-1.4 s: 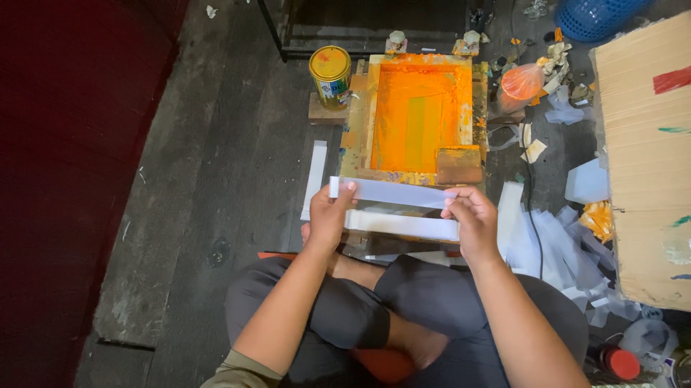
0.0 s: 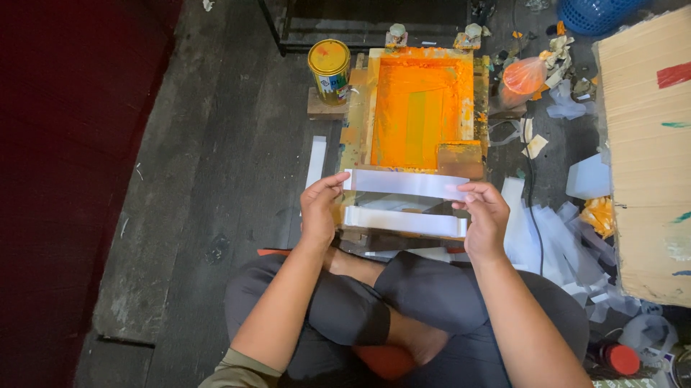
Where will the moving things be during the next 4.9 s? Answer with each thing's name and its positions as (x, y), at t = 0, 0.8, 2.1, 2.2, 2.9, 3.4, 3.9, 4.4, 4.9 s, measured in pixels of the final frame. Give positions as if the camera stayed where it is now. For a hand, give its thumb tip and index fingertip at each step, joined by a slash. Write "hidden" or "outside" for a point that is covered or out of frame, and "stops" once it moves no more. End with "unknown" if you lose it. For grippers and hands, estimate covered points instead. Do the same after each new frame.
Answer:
translucent white strip: (407, 183) (417, 199) (451, 217) (453, 216) (409, 200) (383, 195) (382, 190) (374, 197) (369, 202)
left hand: (338, 188)/(346, 174) (366, 195)/(360, 183) (396, 224)/(401, 213) (395, 219)/(398, 210) (353, 182)/(347, 178) (326, 174)/(319, 173) (326, 174)/(320, 168) (382, 207)/(382, 184) (397, 215)/(398, 205)
right hand: (468, 198)/(461, 188) (466, 198)/(459, 171) (415, 216)/(408, 203) (419, 215)/(411, 203) (436, 206)/(433, 190) (431, 205)/(428, 188) (431, 202)/(432, 188) (426, 207)/(426, 195) (413, 220)/(414, 207)

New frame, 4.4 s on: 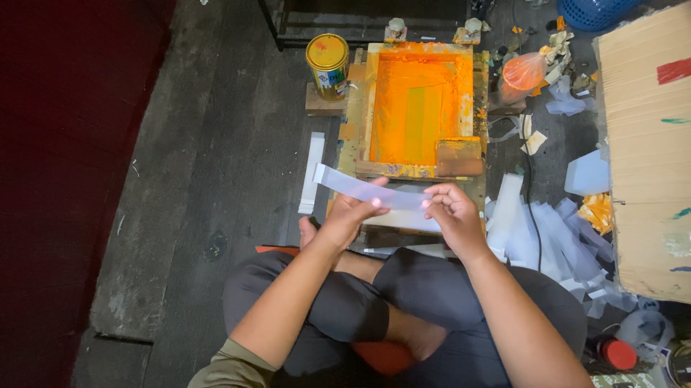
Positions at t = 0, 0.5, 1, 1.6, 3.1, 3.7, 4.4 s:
translucent white strip: (373, 193) (368, 199) (370, 200) (369, 192) (383, 189) (421, 185) (440, 210)
left hand: (381, 203)/(381, 180) (396, 211)/(397, 201) (401, 215)/(400, 201) (366, 184)/(363, 173) (342, 170)/(341, 163) (374, 192)/(373, 182) (411, 248)/(416, 234)
right hand: (425, 203)/(425, 191) (413, 217)/(413, 203) (412, 217)/(413, 205) (419, 213)/(420, 200) (418, 208)/(416, 213) (461, 184)/(460, 186) (469, 181)/(469, 182)

